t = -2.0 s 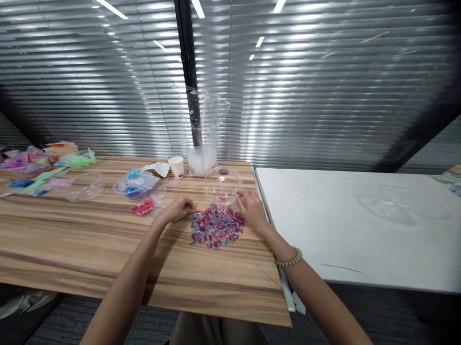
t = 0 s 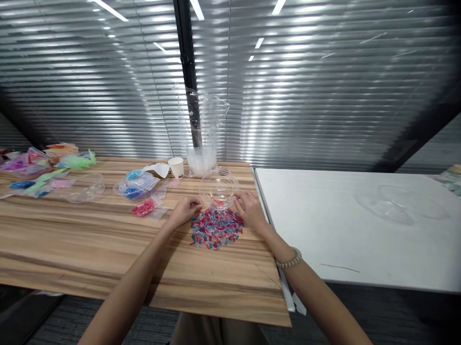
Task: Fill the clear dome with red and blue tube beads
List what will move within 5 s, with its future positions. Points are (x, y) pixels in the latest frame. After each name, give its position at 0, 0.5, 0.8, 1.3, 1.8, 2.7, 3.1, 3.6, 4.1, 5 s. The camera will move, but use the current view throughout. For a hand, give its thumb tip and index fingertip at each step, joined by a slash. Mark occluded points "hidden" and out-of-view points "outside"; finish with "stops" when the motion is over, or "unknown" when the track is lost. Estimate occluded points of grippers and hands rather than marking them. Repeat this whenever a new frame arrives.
left hand: (202, 206)/(202, 209) (202, 208)/(200, 209) (202, 208)/(201, 210) (200, 195)/(197, 193) (206, 197)/(201, 194) (198, 195)/(200, 195) (197, 210)/(199, 212) (196, 195)/(197, 196) (207, 200)/(211, 199) (199, 217)/(196, 219)

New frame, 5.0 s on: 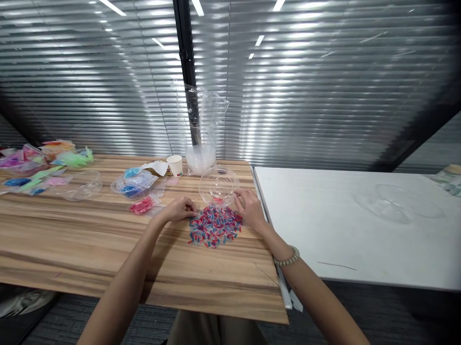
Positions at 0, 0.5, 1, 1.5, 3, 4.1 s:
left hand: (198, 215)/(195, 217) (196, 217)/(195, 217) (196, 216)/(197, 216) (200, 205)/(200, 208) (201, 204)/(198, 205) (190, 225)/(193, 224)

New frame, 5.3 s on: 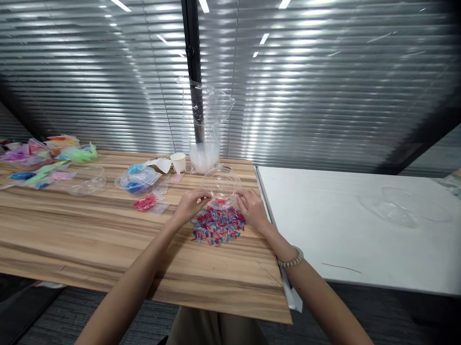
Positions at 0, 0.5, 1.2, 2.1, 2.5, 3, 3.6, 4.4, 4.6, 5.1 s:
left hand: (210, 200)/(212, 200) (201, 212)/(201, 212) (197, 219)/(200, 219) (197, 214)/(199, 216) (198, 216)/(202, 216) (198, 217)/(201, 218) (202, 199)/(202, 201) (185, 170)/(187, 171) (165, 167)/(170, 169) (139, 272)/(138, 269)

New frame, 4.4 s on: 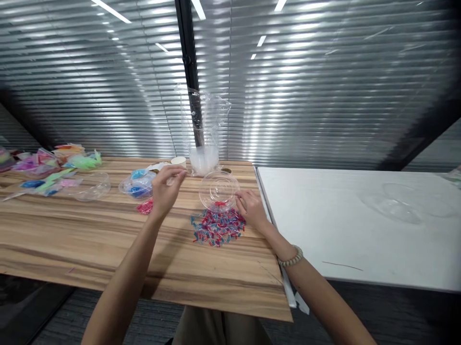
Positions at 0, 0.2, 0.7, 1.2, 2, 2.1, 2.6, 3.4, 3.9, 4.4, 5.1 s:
left hand: (185, 173)/(187, 173) (165, 171)/(170, 173) (144, 272)/(143, 269) (177, 245)/(176, 250) (203, 216)/(205, 218) (202, 218)/(206, 219) (203, 221)/(206, 222) (204, 213)/(206, 215) (204, 206)/(206, 209) (207, 207)/(210, 208) (206, 204)/(208, 204)

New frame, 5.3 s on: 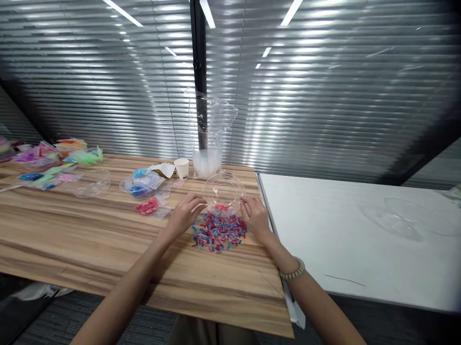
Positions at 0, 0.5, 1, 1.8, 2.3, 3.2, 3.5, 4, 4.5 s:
left hand: (204, 206)/(207, 206) (200, 223)/(204, 225) (200, 222)/(202, 226) (204, 226)/(206, 227) (202, 223)/(204, 227) (204, 215)/(206, 218) (207, 215)/(207, 218) (210, 211)/(208, 211) (207, 206)/(207, 205)

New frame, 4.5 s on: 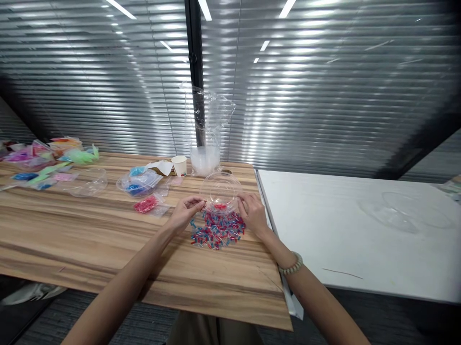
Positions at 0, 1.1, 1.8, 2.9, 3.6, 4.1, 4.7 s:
clear plastic dome: (221, 192) (220, 193) (216, 198) stops
left hand: (205, 204)/(205, 203) (206, 204)/(206, 203) (205, 200)/(204, 198) (206, 207)/(212, 207) (208, 211)/(214, 211) (206, 215)/(213, 212) (203, 211)/(214, 201)
right hand: (241, 201)/(235, 198) (240, 201)/(234, 198) (237, 205)/(230, 201) stops

